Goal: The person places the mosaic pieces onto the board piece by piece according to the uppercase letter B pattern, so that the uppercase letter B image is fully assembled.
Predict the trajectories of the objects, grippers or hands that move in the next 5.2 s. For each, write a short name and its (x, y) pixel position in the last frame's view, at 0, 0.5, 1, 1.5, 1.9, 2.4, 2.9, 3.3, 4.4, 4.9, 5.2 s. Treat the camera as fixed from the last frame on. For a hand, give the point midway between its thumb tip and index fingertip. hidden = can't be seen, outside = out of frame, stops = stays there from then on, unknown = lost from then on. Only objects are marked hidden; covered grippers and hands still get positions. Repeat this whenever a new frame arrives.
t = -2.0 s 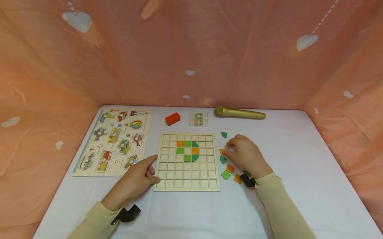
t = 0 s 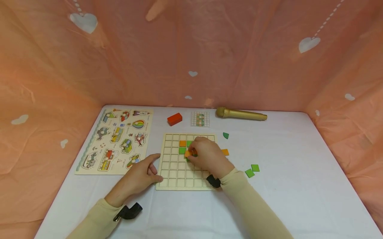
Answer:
green square tile: (256, 168) (256, 168) (256, 168) (256, 168) (256, 168) (256, 168) (256, 168) (254, 165) (193, 157) (183, 164) (182, 165)
right hand: (186, 155) (180, 159) (180, 159) (181, 159) (202, 154) (245, 162) (255, 169) (253, 166) (193, 159) (182, 166) (181, 166)

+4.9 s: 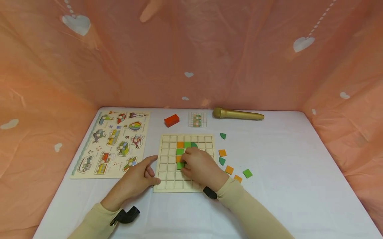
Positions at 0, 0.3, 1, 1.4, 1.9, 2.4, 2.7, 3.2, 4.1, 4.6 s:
orange square tile: (223, 153) (223, 153) (223, 153) (223, 153) (223, 153) (223, 153) (223, 153) (221, 151) (188, 166) (187, 166)
right hand: (180, 167) (179, 168) (179, 168) (184, 163) (221, 152) (225, 153) (224, 153) (222, 152) (188, 167) (188, 167)

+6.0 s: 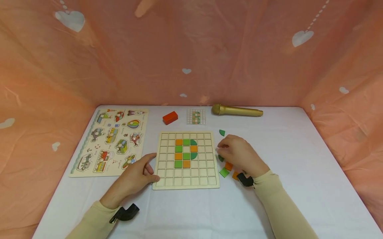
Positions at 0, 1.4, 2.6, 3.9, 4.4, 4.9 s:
teal quarter-circle tile: (221, 158) (220, 158) (222, 153) (194, 162) stops
right hand: (215, 150) (218, 158) (220, 155) (191, 164) stops

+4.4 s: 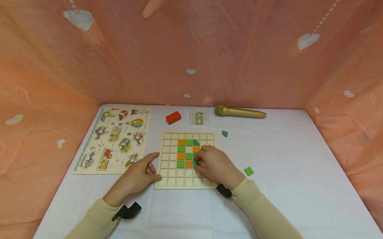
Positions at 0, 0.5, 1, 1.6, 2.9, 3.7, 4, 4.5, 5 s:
orange square tile: (239, 178) (239, 178) (239, 178) (239, 178) (230, 169) (183, 169) (180, 171) stops
right hand: (194, 165) (195, 166) (195, 165) (221, 161) (228, 171) (182, 172) (179, 173) stops

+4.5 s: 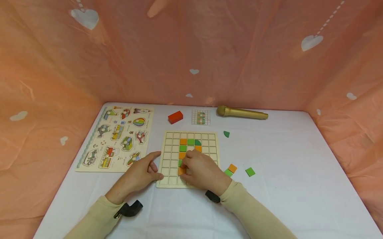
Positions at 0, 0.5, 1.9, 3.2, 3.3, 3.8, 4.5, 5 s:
green square tile: (250, 172) (250, 172) (251, 172) (203, 166) (196, 169) (180, 180) stops
right hand: (181, 173) (180, 174) (246, 173) (203, 170) (196, 172) (181, 181) stops

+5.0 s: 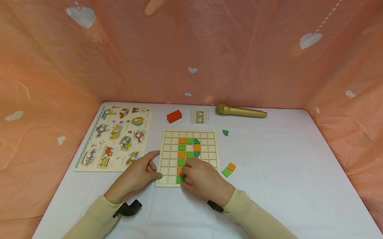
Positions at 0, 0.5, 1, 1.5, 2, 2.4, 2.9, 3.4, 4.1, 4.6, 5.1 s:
orange square tile: (232, 167) (232, 167) (232, 167) (235, 167) (217, 164) (198, 170) (190, 178) stops
right hand: (181, 180) (211, 170) (230, 169) (235, 169) (217, 167) (198, 172) (190, 180) (189, 180) (191, 179) (217, 172) (225, 173)

